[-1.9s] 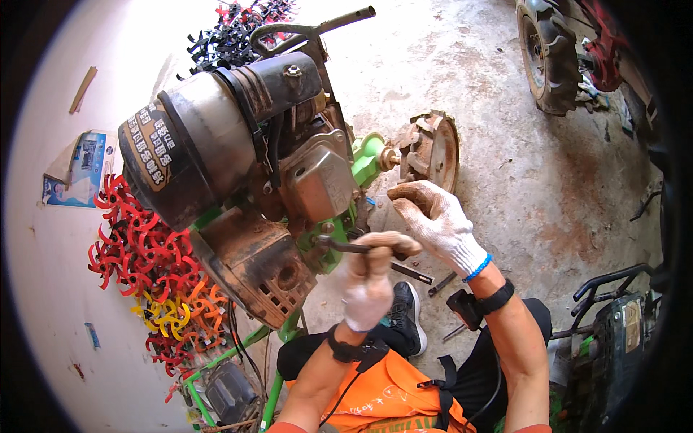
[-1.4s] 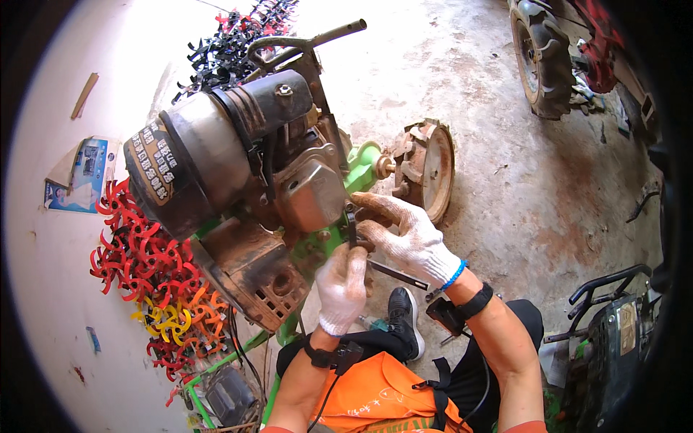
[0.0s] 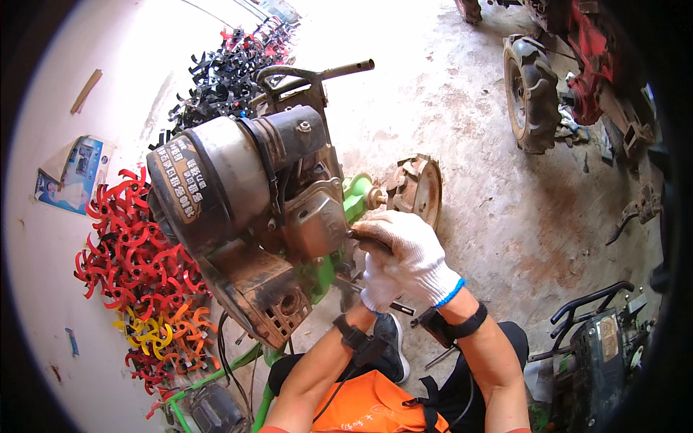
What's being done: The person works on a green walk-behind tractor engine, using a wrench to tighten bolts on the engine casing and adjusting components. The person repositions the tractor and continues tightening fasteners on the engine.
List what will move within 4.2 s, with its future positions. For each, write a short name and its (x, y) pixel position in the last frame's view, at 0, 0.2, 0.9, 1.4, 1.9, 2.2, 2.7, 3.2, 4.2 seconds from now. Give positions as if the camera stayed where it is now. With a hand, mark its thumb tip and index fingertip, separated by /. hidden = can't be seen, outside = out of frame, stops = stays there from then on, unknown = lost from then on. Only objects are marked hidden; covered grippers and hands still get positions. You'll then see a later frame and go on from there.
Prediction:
small black wrench: (363, 238) (376, 223) (361, 193) (361, 195) (361, 191) (362, 186) (363, 176) (364, 146) hidden
left hand: (412, 259)/(411, 238) (425, 257)/(418, 232) (396, 281)/(397, 267) (390, 280)/(396, 270) (393, 281)/(400, 268) (401, 286)/(404, 272) (403, 292)/(408, 274) (412, 292)/(417, 278) (415, 281)/(422, 266)
right hand: (365, 248)/(359, 224) (377, 232)/(372, 216) (355, 202)/(355, 187) (356, 206)/(355, 194) (357, 204)/(359, 190) (378, 175)/(359, 170) (370, 183)/(357, 176) (368, 154)/(359, 146) (352, 196)/(347, 184)

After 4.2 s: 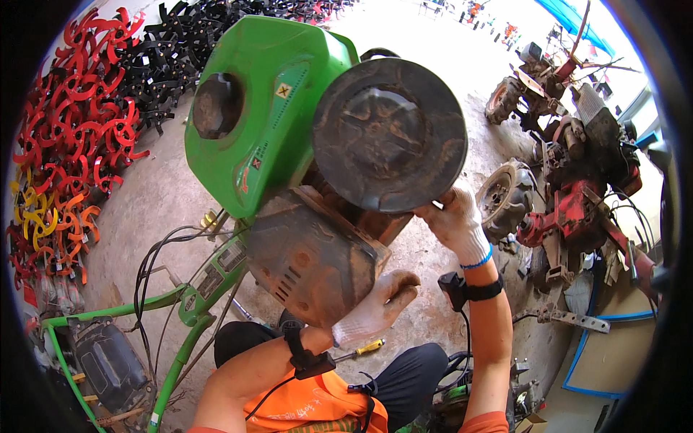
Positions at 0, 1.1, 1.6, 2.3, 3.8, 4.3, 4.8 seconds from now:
left hand: (417, 292)/(417, 283) (402, 291)/(409, 279) (401, 293)/(405, 285) (407, 302)/(414, 292) (402, 298)/(406, 288) stops
right hand: (405, 207)/(402, 194) (432, 176)/(440, 150) (452, 174)/(436, 160) (443, 194)/(441, 186) (422, 199)/(427, 190) (452, 166)/(447, 162) (459, 184)/(447, 183)

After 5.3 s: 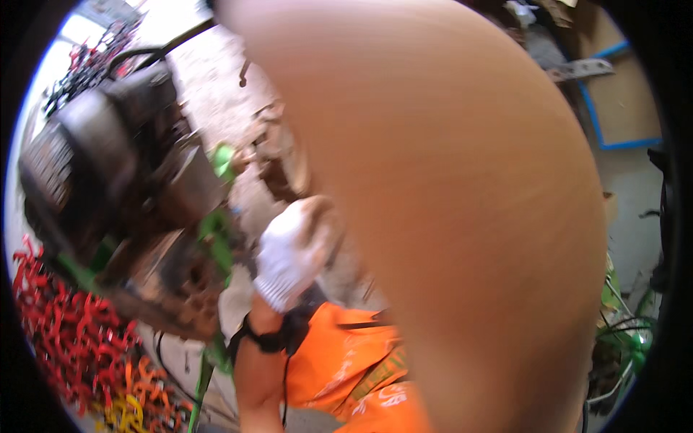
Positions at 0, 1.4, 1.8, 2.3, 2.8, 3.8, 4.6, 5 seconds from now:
left hand: (330, 228)/(320, 204) (331, 219)/(328, 211) (330, 208)/(326, 207) (327, 198)/(319, 189) (328, 206)/(322, 203) (334, 204)/(329, 196) (333, 212)/(331, 205) (338, 215)/(338, 210)
right hand: (249, 46)/(263, 45) (244, 117)/(241, 118) (241, 118)/(237, 114) (203, 61)/(209, 52) (216, 60)/(219, 62) (246, 102)/(251, 98) (238, 75)/(230, 68) (280, 73)/(268, 66)

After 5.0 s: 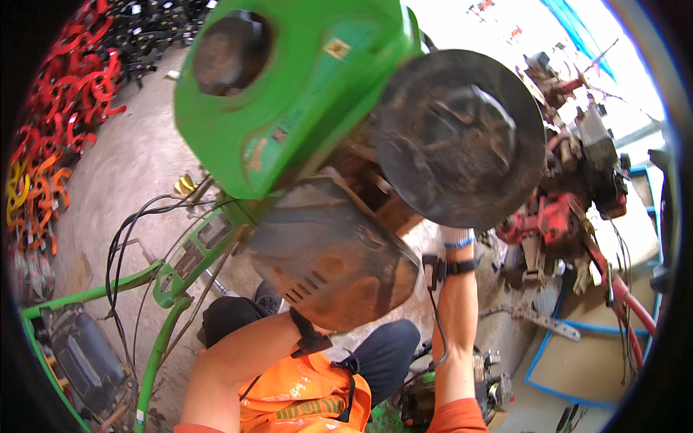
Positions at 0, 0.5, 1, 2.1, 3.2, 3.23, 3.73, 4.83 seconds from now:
left hand: (400, 296)/(398, 292) (413, 317)/(410, 316) (402, 331)/(397, 330) (282, 280)/(279, 275) (256, 298)/(258, 296) (254, 299)/(257, 295) (136, 149)/(148, 139) (242, 156)/(241, 160)
right hand: (444, 178)/(448, 170) (442, 215)/(438, 210) (435, 213)/(429, 209) (402, 245)/(396, 244) (390, 224)/(382, 218) (398, 226)/(390, 219) (467, 204)/(461, 198) (440, 150)/(448, 146)

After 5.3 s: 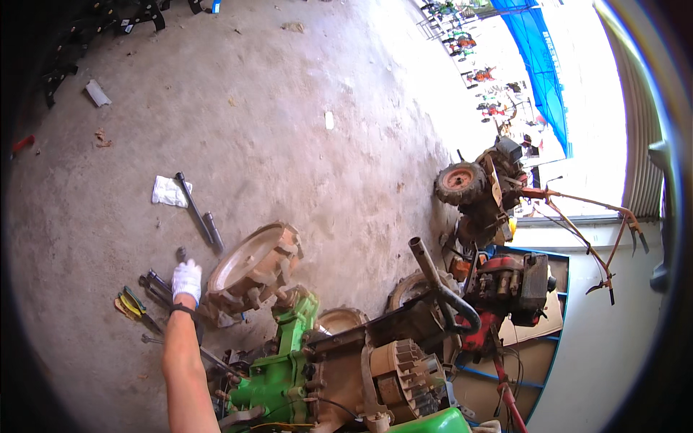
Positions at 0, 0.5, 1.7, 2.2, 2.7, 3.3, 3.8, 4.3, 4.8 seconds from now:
silver socket wrench: (183, 261) (170, 271) hidden outside (426, 432) (399, 405) (404, 412) (406, 408) (410, 412)
left hand: (194, 275)/(195, 273) (182, 277)/(183, 276) outside outside outside outside outside outside outside
right hand: (358, 407)/(362, 395) (364, 404)/(369, 391) outside outside (437, 432)/(431, 424) (404, 413)/(407, 403) (409, 422)/(411, 412) (404, 419)/(411, 414) (410, 419)/(420, 416)

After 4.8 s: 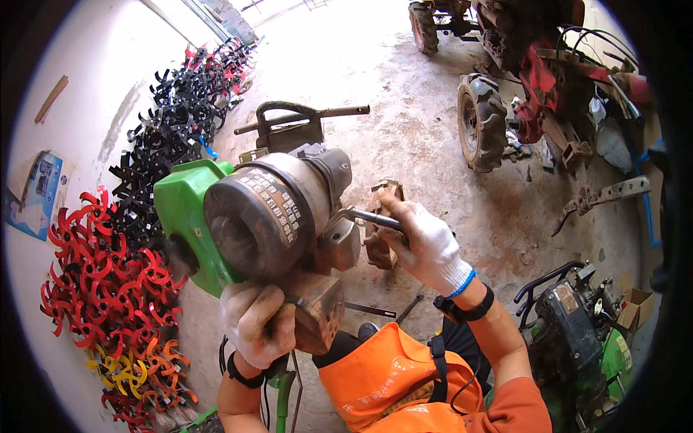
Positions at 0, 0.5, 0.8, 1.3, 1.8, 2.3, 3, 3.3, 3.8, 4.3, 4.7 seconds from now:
small black wrench: (290, 299) (300, 298) (300, 296) (360, 368) (430, 274) (413, 283) (368, 224) (356, 240) (353, 273) (357, 223) (362, 209)
silver socket wrench: (378, 220) (373, 220) (393, 231) hidden hidden hidden hidden hidden hidden hidden hidden
left hand: (286, 304)/(278, 297) (292, 302)/(285, 297) (294, 298)/(288, 290) (385, 372)/(352, 351) (348, 354)/(347, 352) (346, 349)/(342, 341) (305, 300)/(293, 283) (307, 299)/(289, 278) (308, 292)/(304, 273) (310, 294)/(305, 275) (316, 298)/(308, 278)
right hand: (390, 231)/(384, 216) (389, 232)/(395, 226) (402, 241)/(407, 231) (380, 359)/(364, 347) (436, 236)/(419, 235) (418, 243)/(409, 251) (378, 235)/(369, 206) (354, 258)/(346, 222) (370, 271)/(365, 261) (367, 230)/(360, 231) (371, 214)/(366, 208)

